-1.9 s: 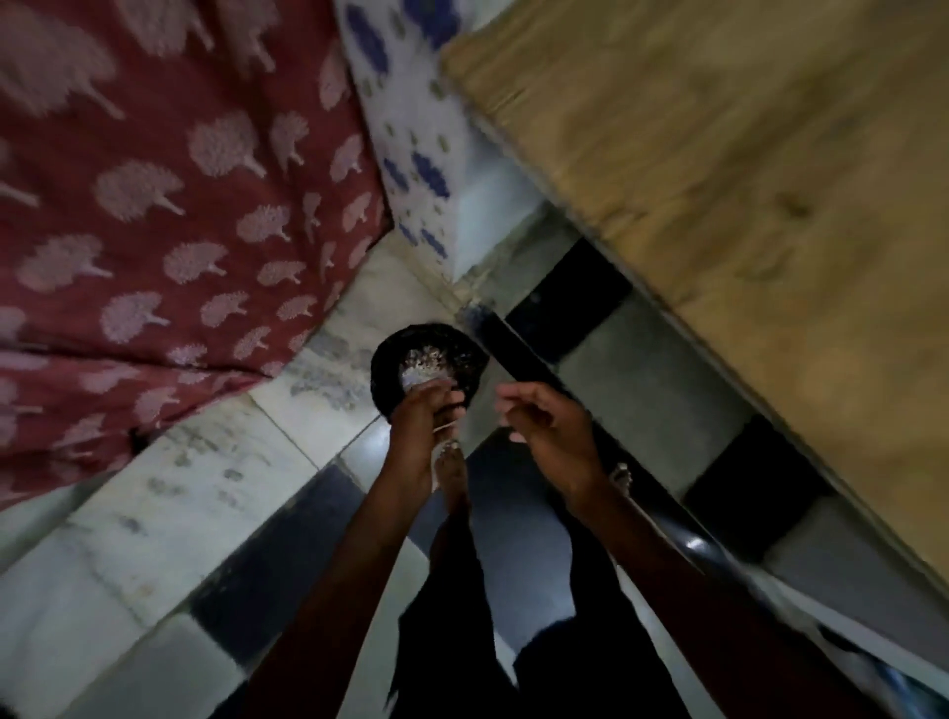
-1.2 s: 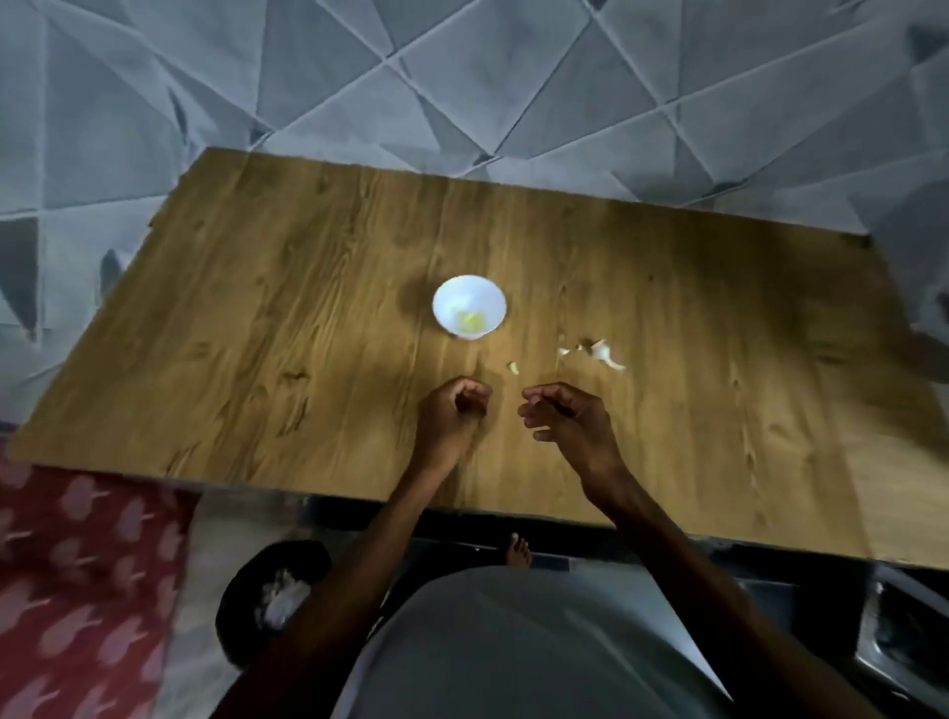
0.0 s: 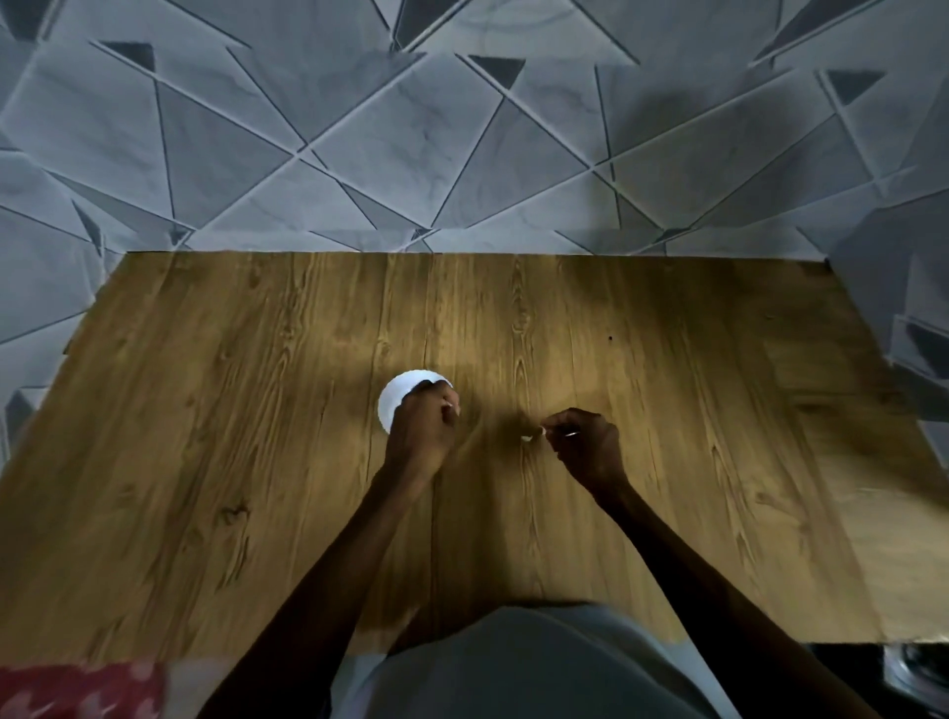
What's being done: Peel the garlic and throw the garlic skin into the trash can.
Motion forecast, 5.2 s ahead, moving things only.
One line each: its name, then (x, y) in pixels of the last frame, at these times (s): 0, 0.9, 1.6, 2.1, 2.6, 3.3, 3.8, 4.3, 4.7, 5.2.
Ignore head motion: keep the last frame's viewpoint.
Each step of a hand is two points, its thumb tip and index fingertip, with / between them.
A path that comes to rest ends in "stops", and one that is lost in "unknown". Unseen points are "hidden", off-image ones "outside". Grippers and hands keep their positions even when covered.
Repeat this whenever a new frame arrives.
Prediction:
small pale garlic clove: (543, 431) hidden hidden (529, 472) (531, 469) (523, 469) (521, 479) (509, 464) (503, 475) (502, 467)
left hand: (440, 409)/(453, 412) (490, 477)/(491, 435) (496, 495)/(497, 443) (527, 480)/(531, 470) (516, 483)/(527, 476) (516, 475)/(522, 468) (512, 489)/(515, 480) (497, 478)/(507, 474) (500, 475)/(465, 454) (491, 469)/(460, 449)
right hand: (550, 434)/(542, 429) (547, 470)/(538, 473) (539, 486)/(550, 479) (544, 476)/(539, 471) (534, 468)/(537, 458) (528, 466)/(537, 464) (539, 478)/(535, 468) (526, 477)/(530, 459) (523, 479)/(515, 466) (516, 474)/(514, 470)

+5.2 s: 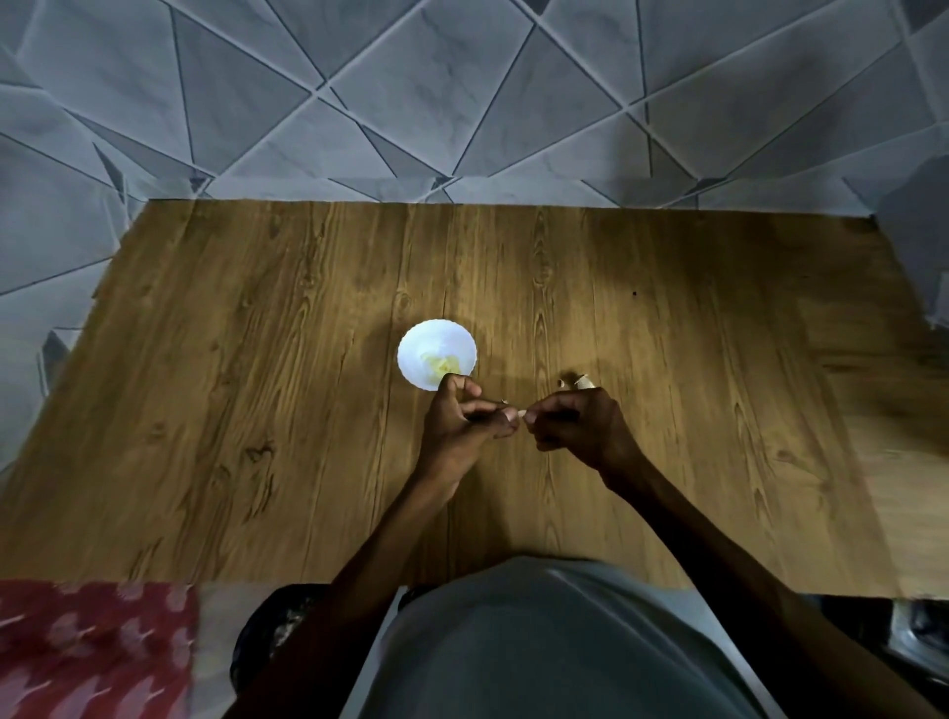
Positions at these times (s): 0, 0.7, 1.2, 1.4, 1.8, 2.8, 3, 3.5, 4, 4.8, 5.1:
small pale garlic clove: (520, 414) (524, 427) (526, 419) (536, 417) (544, 425) (547, 442) stops
bits of garlic skin: hidden hidden hidden (514, 424) (517, 434) hidden hidden (535, 430) (544, 428) (459, 465) (374, 513)
left hand: (510, 413)/(480, 393) (520, 429)/(494, 400) (518, 423)/(520, 426) (508, 420)/(493, 411) (515, 436)/(510, 428) (507, 440)/(518, 425) (510, 436)/(519, 417) (532, 435)/(504, 416) (544, 435)/(542, 415) (443, 438)/(457, 421) (362, 490)/(373, 478)
right hand: (535, 420)/(533, 417) (535, 428)/(534, 425) (539, 421)/(537, 418) (546, 421)/(540, 425) (553, 424)/(548, 432) (576, 417)/(570, 428) (577, 422)/(568, 426) (564, 441)/(555, 425) (559, 429)/(553, 421) (455, 463)/(453, 470) (387, 496)/(374, 498)

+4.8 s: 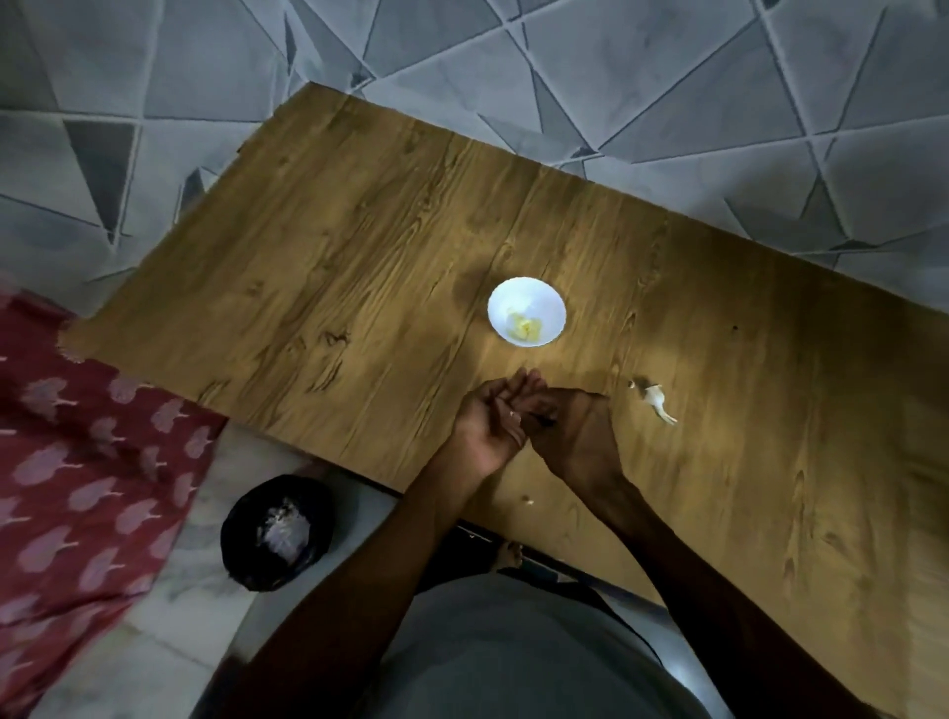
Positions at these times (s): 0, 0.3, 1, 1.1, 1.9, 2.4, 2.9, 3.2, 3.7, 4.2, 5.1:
bits of garlic skin: (515, 417) (422, 429) (453, 475) (461, 478) (351, 485) (224, 543) hidden hidden hidden hidden hidden
left hand: (508, 388)/(529, 376) (418, 405)/(434, 397) (461, 445)/(485, 449) (469, 448)/(493, 452) (346, 454)/(357, 445) (211, 541)/(227, 523) (219, 544)/(233, 534) (167, 548)/(174, 535) (396, 464)/(404, 454) (599, 428)/(612, 421) (556, 314)/(566, 322)
right hand: (519, 410)/(514, 415) (444, 416)/(433, 413) (550, 518)/(542, 511) (560, 522)/(550, 516) (339, 481)/(335, 482) (196, 555)/(195, 552) (252, 533)/(257, 534) (191, 540)/(180, 536) (441, 456)/(431, 446) (658, 449)/(650, 439) (642, 388)/(640, 382)

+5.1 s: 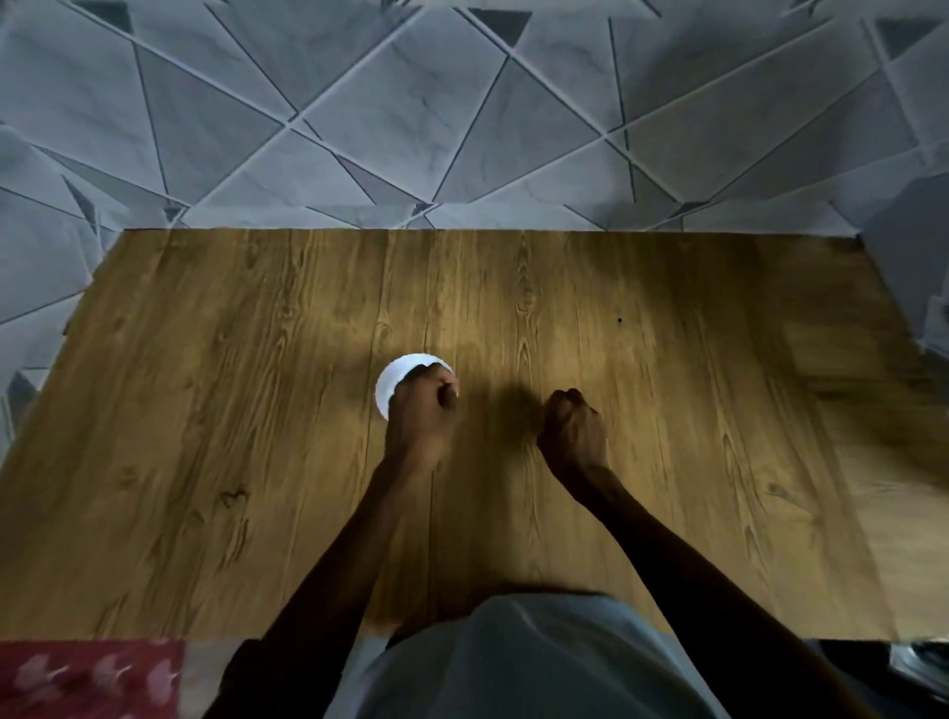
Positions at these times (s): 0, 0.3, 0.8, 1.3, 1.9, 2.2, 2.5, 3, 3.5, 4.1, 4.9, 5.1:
thin small garlic clove: hidden hidden hidden hidden (541, 481) (545, 479) (544, 471) (540, 472) (527, 457) (516, 445) (520, 440) (524, 442)
left hand: (440, 389)/(453, 392) (512, 469)/(509, 444) (515, 490)/(507, 445) (516, 495)/(508, 447) (534, 481)/(536, 474) (537, 484)/(548, 485) (538, 480)/(548, 482) (536, 477)/(539, 476) (518, 460)/(523, 457) (508, 451)/(512, 450) stops
right hand: (555, 419)/(551, 413) (551, 452)/(550, 457) (553, 478)/(553, 481) (555, 475)/(556, 477) (559, 477)/(552, 479) (569, 483)/(553, 482) (557, 472)/(551, 468) (560, 470)/(552, 471) (544, 457)/(542, 456) (544, 442)/(538, 449) (524, 447)/(529, 433) (529, 444)/(536, 432)

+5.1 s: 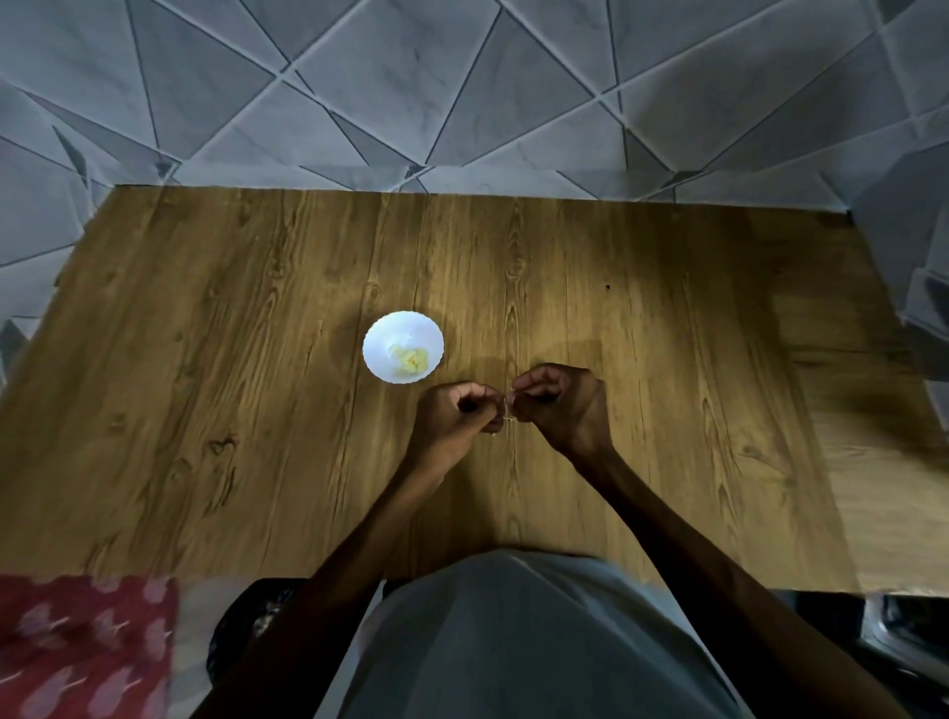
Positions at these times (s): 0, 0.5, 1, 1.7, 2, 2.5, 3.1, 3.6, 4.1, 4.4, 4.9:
left hand: (492, 404)/(500, 401) (499, 407)/(504, 408) (506, 406)/(510, 410) (495, 396)/(505, 405) (492, 412)/(490, 409) (498, 398)/(505, 395) (511, 400)/(510, 403) (506, 400)/(511, 399) (503, 389)/(509, 396) (504, 377)/(518, 391) (501, 383)/(512, 386)
right hand: (511, 396)/(518, 385) (514, 405)/(517, 396) (522, 407)/(514, 399) (513, 397)/(508, 390) (519, 397)/(510, 393) (521, 397)/(512, 391) (519, 406)/(512, 395) (524, 407)/(518, 391) (519, 387)/(513, 380) (517, 384)/(518, 370) (515, 385)/(526, 349)

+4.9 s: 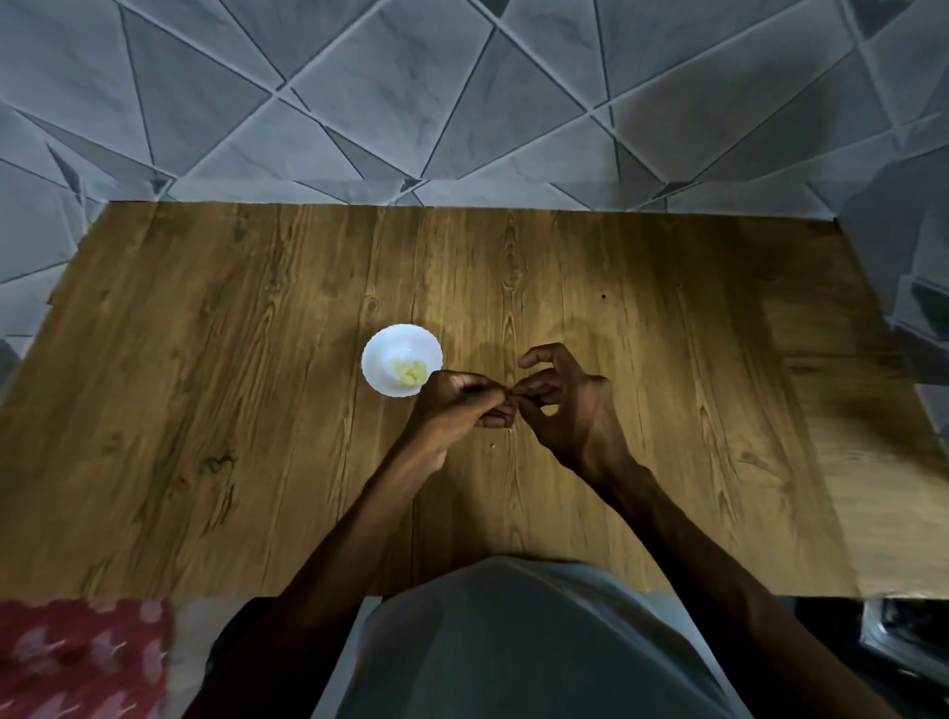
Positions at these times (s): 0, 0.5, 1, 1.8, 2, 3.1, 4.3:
left hand: (501, 394)/(512, 398) (503, 396)/(510, 400) (500, 392)/(507, 393) (504, 389)/(513, 381) (509, 388)/(510, 383) (505, 405)/(502, 396) (522, 395)/(511, 392)
right hand: (515, 397)/(525, 361) (517, 386)/(534, 361) (521, 383)/(521, 367) (519, 393)/(526, 373) (517, 393)/(524, 375) (514, 392)/(512, 385) (524, 382)/(522, 376)

